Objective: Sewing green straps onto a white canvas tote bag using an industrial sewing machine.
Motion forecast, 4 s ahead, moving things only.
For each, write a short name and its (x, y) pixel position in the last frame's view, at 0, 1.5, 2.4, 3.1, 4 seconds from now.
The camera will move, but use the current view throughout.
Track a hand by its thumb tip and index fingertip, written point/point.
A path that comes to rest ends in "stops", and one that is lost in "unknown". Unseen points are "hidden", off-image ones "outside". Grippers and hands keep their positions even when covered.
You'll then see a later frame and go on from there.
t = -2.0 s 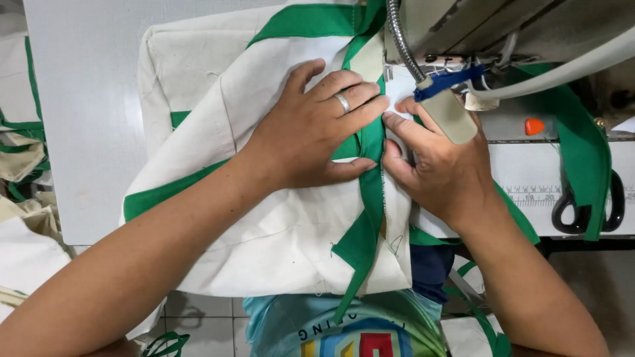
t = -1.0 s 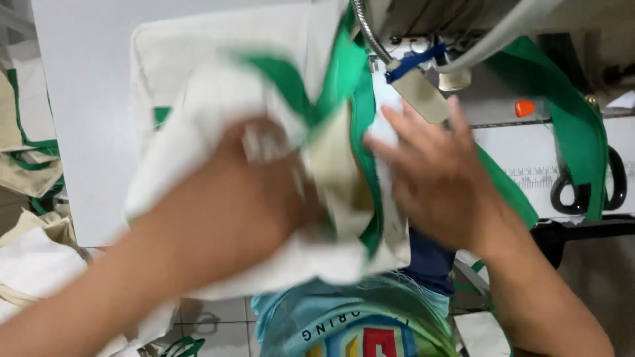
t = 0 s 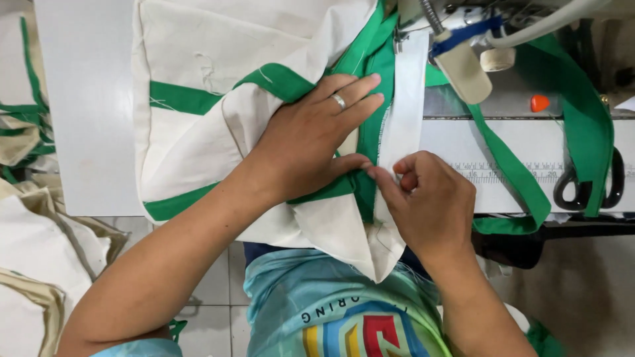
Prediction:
white canvas tote bag with green straps: (273, 124) (272, 127) (279, 123) (260, 131) (269, 128)
left hand: (364, 166)/(376, 101) (328, 174)/(326, 178) (374, 204)/(366, 206) (358, 204)/(357, 209) (387, 167)/(387, 157)
right hand: (373, 172)/(402, 176) (394, 194)/(417, 168) (395, 178)/(410, 170) (400, 158)/(405, 179) (386, 189)/(390, 201)

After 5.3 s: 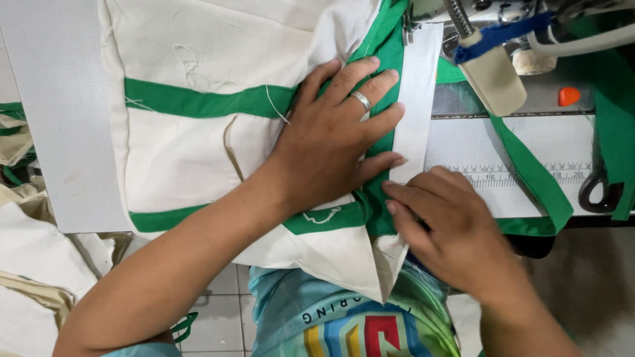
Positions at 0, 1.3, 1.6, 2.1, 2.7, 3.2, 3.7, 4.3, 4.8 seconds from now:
white canvas tote bag with green straps: (263, 134) (266, 133) (267, 133) (269, 121) (277, 127) (275, 127) (267, 128) (271, 130) (275, 129)
left hand: (402, 157)/(396, 112) (406, 158)/(400, 107) (404, 159)/(400, 108) (406, 134)/(402, 79) (380, 186)/(411, 88) (374, 233)/(392, 192) (368, 229)/(381, 188) (368, 229)/(387, 190) (395, 202)/(386, 198)
right hand: (390, 206)/(384, 187) (424, 131)/(456, 50) (418, 122)/(419, 72) (427, 113)/(421, 53) (411, 227)/(390, 218) (418, 211)/(435, 214) (424, 208)/(429, 222) (410, 213)/(412, 202) (425, 249)/(420, 233)

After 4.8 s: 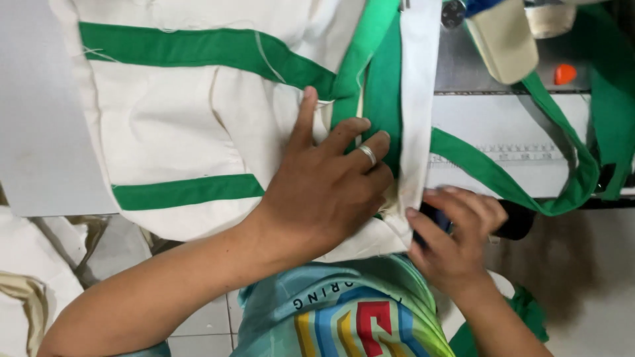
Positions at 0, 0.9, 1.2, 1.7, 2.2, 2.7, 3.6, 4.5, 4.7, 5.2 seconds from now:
white canvas tote bag with green straps: (256, 104) (258, 103) (256, 102) (254, 104) (256, 104) (259, 100) (258, 102) (249, 98) (244, 86) (251, 72)
left hand: (384, 183)/(375, 179) (389, 183)/(376, 174) (372, 175)/(382, 171) (373, 178)/(384, 175) (371, 182)/(385, 181) (400, 155)/(403, 118) (395, 162)/(392, 122) (392, 157)/(400, 62) (384, 45)/outside (383, 41)/outside
right hand: (414, 231)/(408, 215) (398, 184)/(410, 173) (405, 194)/(409, 172) (411, 193)/(404, 176) (402, 201)/(396, 175) (411, 209)/(393, 179) (398, 197)/(406, 192) (397, 175)/(406, 103) (400, 175)/(402, 101) (393, 172)/(400, 101)

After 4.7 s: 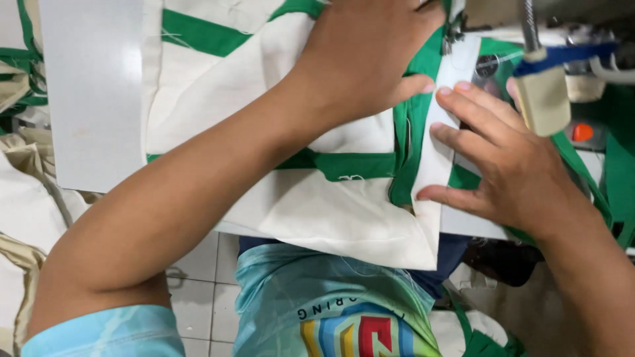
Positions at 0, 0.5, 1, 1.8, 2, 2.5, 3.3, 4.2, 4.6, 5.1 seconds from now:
white canvas tote bag with green straps: (296, 99) (299, 87) (298, 90) (306, 88) (306, 82) (308, 91) (311, 94) (315, 96) (314, 98) (309, 92)
left hand: (428, 83)/(419, 27) (425, 80)/(423, 5) (417, 142)/(439, 91) (425, 142)/(436, 87) (426, 133)/(438, 80) (420, 186)/(425, 163) (411, 200)/(410, 184) (409, 207)/(431, 182) (406, 210)/(430, 184) (394, 208)/(424, 184)
right hand: (424, 201)/(437, 134) (416, 198)/(433, 134) (418, 198)/(432, 132) (426, 191)/(443, 127) (428, 185)/(446, 120) (423, 207)/(436, 157) (422, 209)/(434, 184) (429, 215)/(449, 185) (465, 197)/(468, 174) (430, 198)/(446, 145)

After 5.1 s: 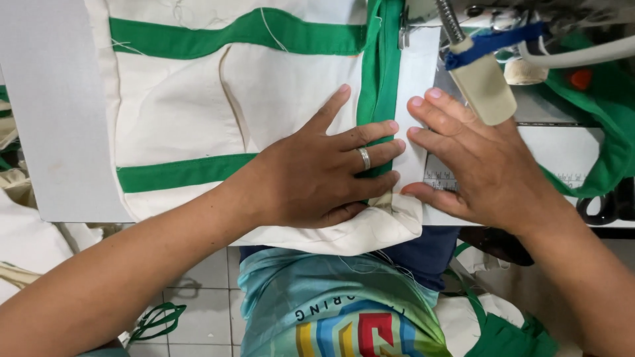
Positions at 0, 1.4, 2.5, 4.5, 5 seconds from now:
white canvas tote bag with green straps: (263, 97) (257, 39) (247, 32) (238, 7) outside
left hand: (365, 204)/(391, 177) (394, 167)/(384, 125) (387, 149)/(384, 109) (391, 80)/(380, 60) (326, 54)/(346, 41)
right hand: (404, 190)/(411, 134) (405, 159)/(405, 139) (407, 135)/(417, 109) unknown

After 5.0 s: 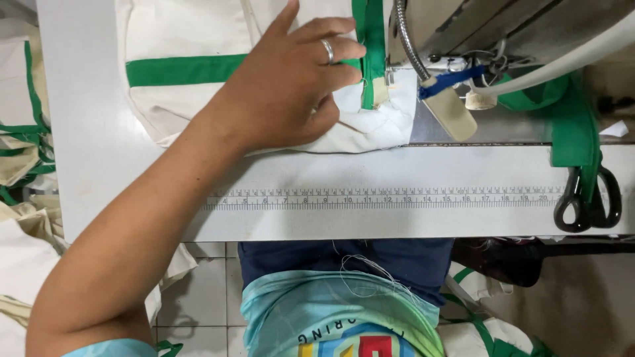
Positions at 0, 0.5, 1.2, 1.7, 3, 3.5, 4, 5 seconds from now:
white canvas tote bag with green straps: (258, 50) (264, 50) (237, 73) (241, 103) (247, 99) (242, 104) (240, 99) (240, 107)
left hand: (331, 97)/(348, 87) (301, 1)/outside (336, 264)/(318, 275) (300, 246)/(300, 253) (320, 215)/(349, 192) (339, 213)/(343, 198) (343, 221)/(347, 196) (349, 221)/(351, 200)

